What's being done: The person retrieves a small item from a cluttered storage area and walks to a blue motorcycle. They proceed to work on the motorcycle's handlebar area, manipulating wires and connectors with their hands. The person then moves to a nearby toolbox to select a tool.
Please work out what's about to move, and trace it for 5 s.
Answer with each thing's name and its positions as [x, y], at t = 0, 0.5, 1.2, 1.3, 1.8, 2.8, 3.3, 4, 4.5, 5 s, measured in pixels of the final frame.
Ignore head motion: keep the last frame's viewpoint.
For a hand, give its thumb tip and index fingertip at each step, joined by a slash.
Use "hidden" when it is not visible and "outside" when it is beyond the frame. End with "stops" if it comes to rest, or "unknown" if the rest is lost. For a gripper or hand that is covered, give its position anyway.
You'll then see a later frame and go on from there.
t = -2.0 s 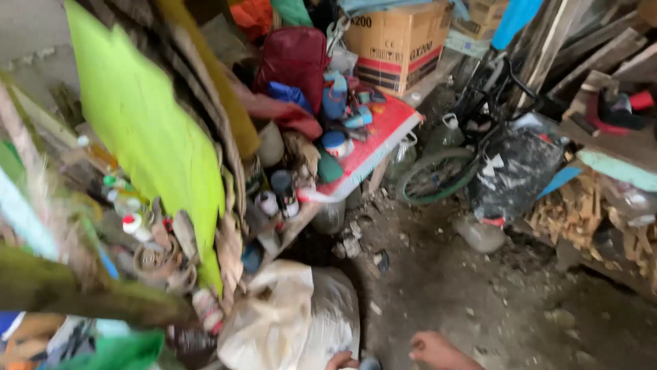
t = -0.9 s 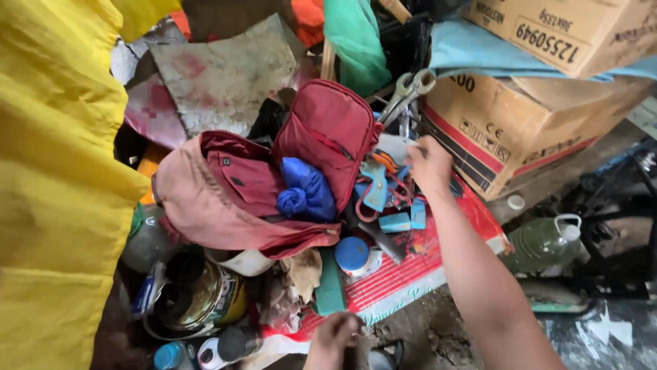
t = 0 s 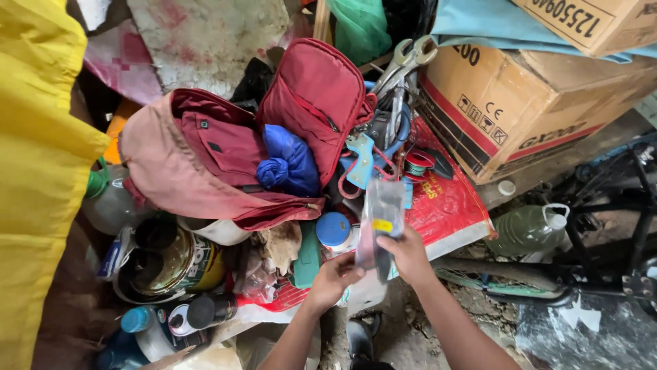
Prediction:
clear zip tie packet with orange label: [378, 238] [380, 280] [366, 273] [369, 274] [379, 304] [374, 350] [380, 349] outside outside outside
left hand: [362, 268]/[361, 253] [361, 289]/[360, 268] [368, 290]/[366, 273] [368, 293]/[365, 279] [340, 290]/[352, 265] [350, 303]/[343, 311] [348, 317]/[328, 323] outside outside outside
right hand: [379, 240]/[379, 230] [401, 268]/[394, 262] [402, 285]/[409, 264] [413, 274]/[408, 233] [376, 293]/[372, 282] [368, 331]/[368, 316] [369, 328]/[372, 301] [368, 369]/[360, 348] outside/[386, 362] outside/[371, 363]

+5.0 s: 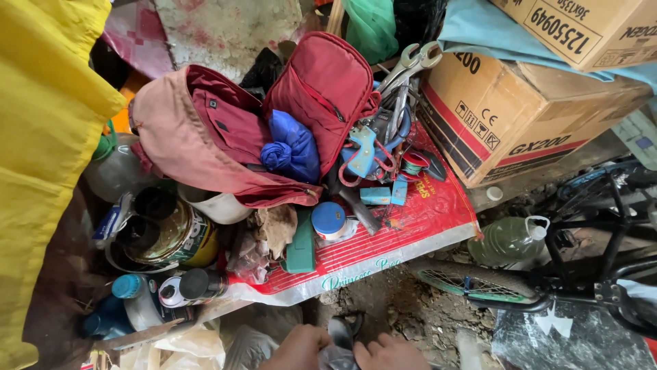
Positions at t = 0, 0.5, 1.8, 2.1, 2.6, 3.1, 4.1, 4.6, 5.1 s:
clear zip tie packet with orange label: [339, 359] [359, 346] [372, 125] hidden hidden hidden hidden hidden hidden
left hand: [336, 369]/[329, 356] [335, 344]/[328, 332] outside outside outside outside outside outside outside
right hand: outside/[359, 344] [371, 354]/[359, 338] [278, 322]/[266, 326] outside outside outside outside outside outside

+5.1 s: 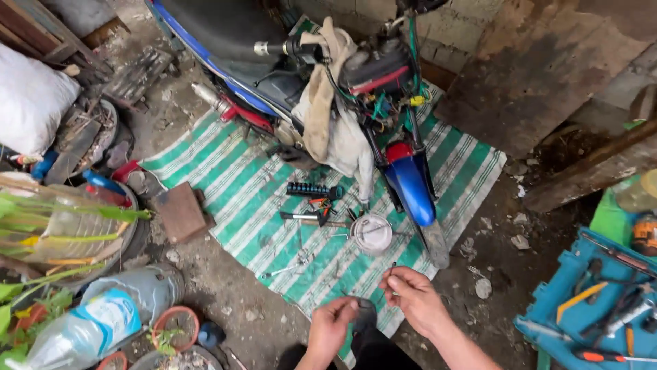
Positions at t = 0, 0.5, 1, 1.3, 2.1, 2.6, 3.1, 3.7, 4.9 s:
black zip tie: [384, 280] [338, 192] [368, 155] [374, 175] [363, 117] [365, 120] [373, 118] [363, 110] [368, 122]
left hand: [355, 303]/[358, 302] [333, 191]/[328, 187] [357, 136]/[359, 130] [368, 122]/[363, 118] [365, 107]/[358, 100] [365, 110]/[360, 112] [366, 110]/[361, 109] [367, 111]/[361, 108] [362, 119]/[360, 120]
right hand: [392, 278]/[385, 277] [358, 187]/[354, 186] [374, 156]/[371, 152] [394, 173]/[389, 169] [369, 112]/[370, 108] [370, 124]/[372, 120] [379, 125]/[377, 125] [373, 115]/[372, 114] [373, 115]/[372, 115]

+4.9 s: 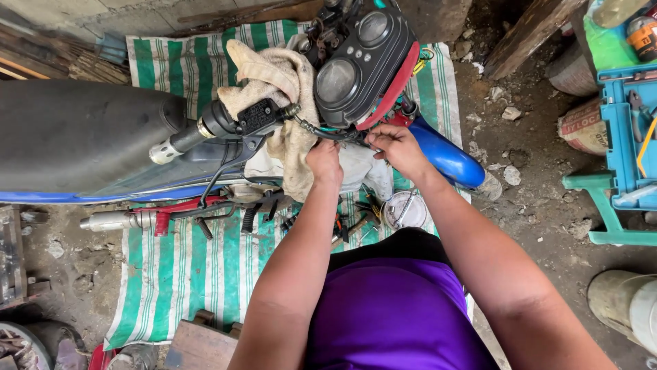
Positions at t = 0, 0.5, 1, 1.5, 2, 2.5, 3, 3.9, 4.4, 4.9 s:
left hand: [334, 137]/[333, 139] [328, 138]/[331, 135] [327, 141]/[328, 148] [328, 134]/[329, 133] [333, 133]/[335, 137] [335, 134]/[337, 137] [334, 132]/[335, 134] [334, 135]/[334, 135] [353, 138]/[352, 130] [359, 131]/[362, 138]
right hand: [369, 136]/[366, 136] [369, 135]/[364, 129] [372, 137]/[369, 138] [375, 131]/[369, 132] [366, 125]/[363, 120] [356, 125]/[357, 131] [352, 125]/[353, 128] [357, 121]/[355, 116] [358, 129]/[355, 126] [364, 128]/[361, 125]

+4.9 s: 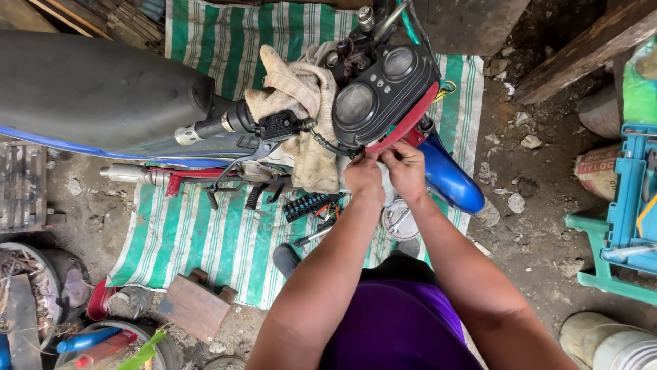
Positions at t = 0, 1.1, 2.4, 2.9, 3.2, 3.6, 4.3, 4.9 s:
left hand: [374, 145]/[376, 152] [378, 156]/[375, 156] [373, 155]/[370, 155] [375, 155]/[374, 155] [376, 158]/[374, 161] [376, 159]/[373, 164] [378, 158]/[375, 161] [377, 161]/[366, 161]
right hand: [379, 147]/[377, 144] [390, 152]/[387, 143] [378, 142]/[380, 137] [379, 148]/[379, 145] [379, 146]/[377, 144] [375, 146]/[375, 147] [377, 148]/[382, 158] [375, 160]/[374, 161]

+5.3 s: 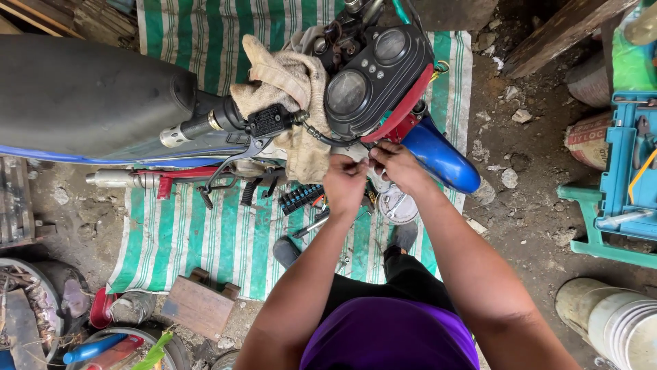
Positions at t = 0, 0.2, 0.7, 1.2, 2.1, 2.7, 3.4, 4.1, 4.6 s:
left hand: [371, 158]/[356, 162] [361, 148]/[340, 146] [358, 138]/[347, 136] [357, 136]/[346, 136] [359, 138]/[347, 136] [362, 142]/[345, 133] [353, 138]/[345, 139] [350, 140]/[340, 135] [350, 140]/[342, 132]
right hand: [371, 148]/[369, 153] [373, 147]/[372, 159] [383, 140]/[391, 151] [387, 136]/[392, 146] [385, 150]/[392, 160] [377, 163]/[374, 166] [374, 146]/[372, 147] stops

